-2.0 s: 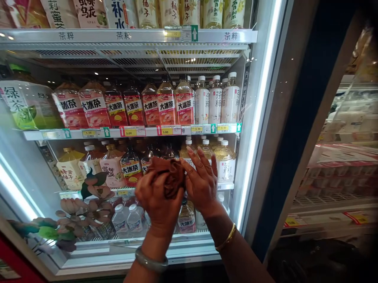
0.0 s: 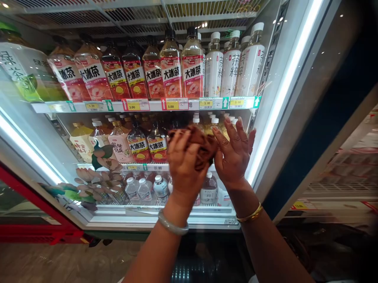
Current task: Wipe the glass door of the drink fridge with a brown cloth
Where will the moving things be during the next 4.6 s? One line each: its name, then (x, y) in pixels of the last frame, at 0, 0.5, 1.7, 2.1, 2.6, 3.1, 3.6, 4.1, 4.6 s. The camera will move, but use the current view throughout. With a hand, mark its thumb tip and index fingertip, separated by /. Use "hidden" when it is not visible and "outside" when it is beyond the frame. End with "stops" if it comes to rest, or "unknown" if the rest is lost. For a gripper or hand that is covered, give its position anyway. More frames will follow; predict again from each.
brown cloth: (196, 146) (182, 142) (213, 152) (186, 142) (207, 144) (226, 145) (219, 142) (213, 143) (198, 142)
left hand: (204, 156)/(200, 145) (194, 153)/(188, 140) (221, 165)/(219, 155) (201, 154)/(191, 142) (217, 159)/(211, 144) (230, 159)/(232, 145) (224, 157)/(226, 144) (218, 157)/(218, 144) (205, 157)/(203, 144)
right hand: (219, 145)/(214, 128) (225, 145)/(214, 130) (227, 145)/(223, 129) (229, 146)/(224, 129) (237, 145)/(231, 129) (237, 144)/(240, 125) (238, 144)/(234, 128) (239, 145)/(234, 129) (239, 148)/(234, 129)

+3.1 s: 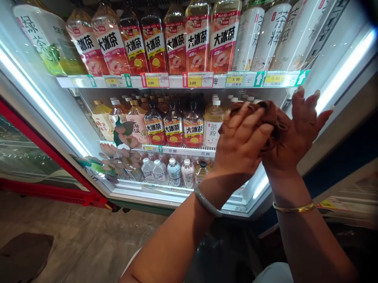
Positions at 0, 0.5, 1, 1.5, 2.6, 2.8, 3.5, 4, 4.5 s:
brown cloth: (259, 126) (251, 122) (244, 123) (226, 121) (215, 139) (213, 142) (192, 131) (179, 127) (191, 129)
left hand: (261, 142)/(267, 126) (255, 140)/(261, 124) (247, 140)/(251, 124) (231, 138)/(233, 122) (215, 153)/(218, 140) (213, 155)/(218, 144) (200, 144)/(197, 133) (190, 141)/(184, 130) (201, 144)/(197, 133)
right hand: (272, 127)/(284, 101) (273, 127)/(272, 106) (273, 128)/(274, 106) (273, 131)/(272, 107) (241, 134)/(244, 107) (240, 133)/(243, 106) (224, 131)/(230, 105) (223, 133)/(225, 107) (226, 136)/(224, 113)

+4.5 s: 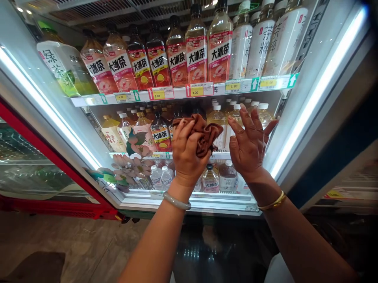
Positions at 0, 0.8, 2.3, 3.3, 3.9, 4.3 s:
brown cloth: (200, 134) (245, 142) (260, 127) (270, 138) (266, 142) (269, 145)
left hand: (210, 147)/(206, 138) (257, 157)/(261, 144) (268, 145)/(275, 130) (274, 150)/(290, 122) (278, 163)/(291, 126) (250, 137)/(244, 110)
right hand: (232, 137)/(229, 118) (268, 134)/(265, 114) (303, 130)/(300, 107) (272, 162)/(280, 137) (263, 151)/(267, 134) (263, 149)/(261, 137)

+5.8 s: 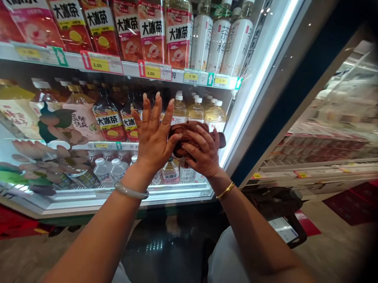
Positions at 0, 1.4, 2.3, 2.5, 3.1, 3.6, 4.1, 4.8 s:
brown cloth: (195, 139) (166, 128) (154, 127) (163, 131) (152, 131) (152, 144) (158, 148) (146, 139)
left hand: (181, 137)/(172, 102) (138, 128)/(124, 96) (127, 130)/(119, 101) (125, 128)/(123, 104) (106, 131)/(99, 104) (111, 133)/(103, 107) (116, 144)/(107, 122) (103, 156)/(92, 133)
right hand: (186, 152)/(183, 145) (153, 141)/(145, 137) (142, 141)/(133, 133) (152, 145)/(145, 140) (139, 147)/(133, 139) (140, 156)/(132, 150) (151, 160)/(141, 155) (137, 151)/(126, 142)

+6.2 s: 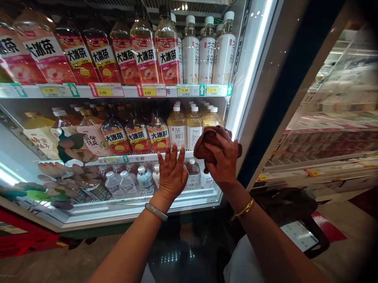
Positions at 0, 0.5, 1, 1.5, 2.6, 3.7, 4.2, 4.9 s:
brown cloth: (215, 145) (222, 142) (206, 138) (189, 139) (178, 158) (172, 159) (169, 141) (116, 120)
left hand: (183, 166)/(183, 149) (188, 167)/(188, 149) (189, 166)/(182, 145) (179, 161)/(169, 141) (166, 165)/(154, 143) (149, 164)/(134, 145) (134, 146)/(116, 124) (101, 145)/(71, 123)
right hand: (209, 157)/(203, 147) (215, 153)/(211, 143) (200, 151)/(194, 144) (187, 153)/(180, 146) (172, 169)/(165, 163) (165, 168)/(159, 166) (161, 150)/(151, 146) (109, 131)/(96, 123)

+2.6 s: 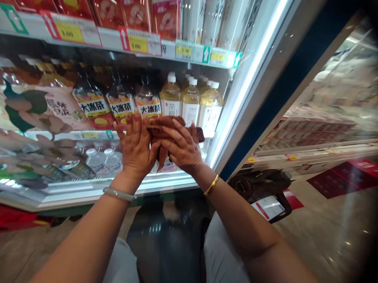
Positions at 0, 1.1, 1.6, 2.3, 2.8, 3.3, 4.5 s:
brown cloth: (172, 135) (167, 135) (165, 113) (92, 70) (96, 85) (28, 46) outside
left hand: (159, 142)/(145, 116) (139, 139)/(120, 113) (120, 115)/(91, 80) (72, 108)/(14, 64) (49, 97)/outside outside outside
right hand: (166, 146)/(158, 139) (158, 144)/(151, 142) (155, 123)/(143, 116) (81, 86)/(58, 70) (76, 102)/(67, 92) (7, 74)/outside outside

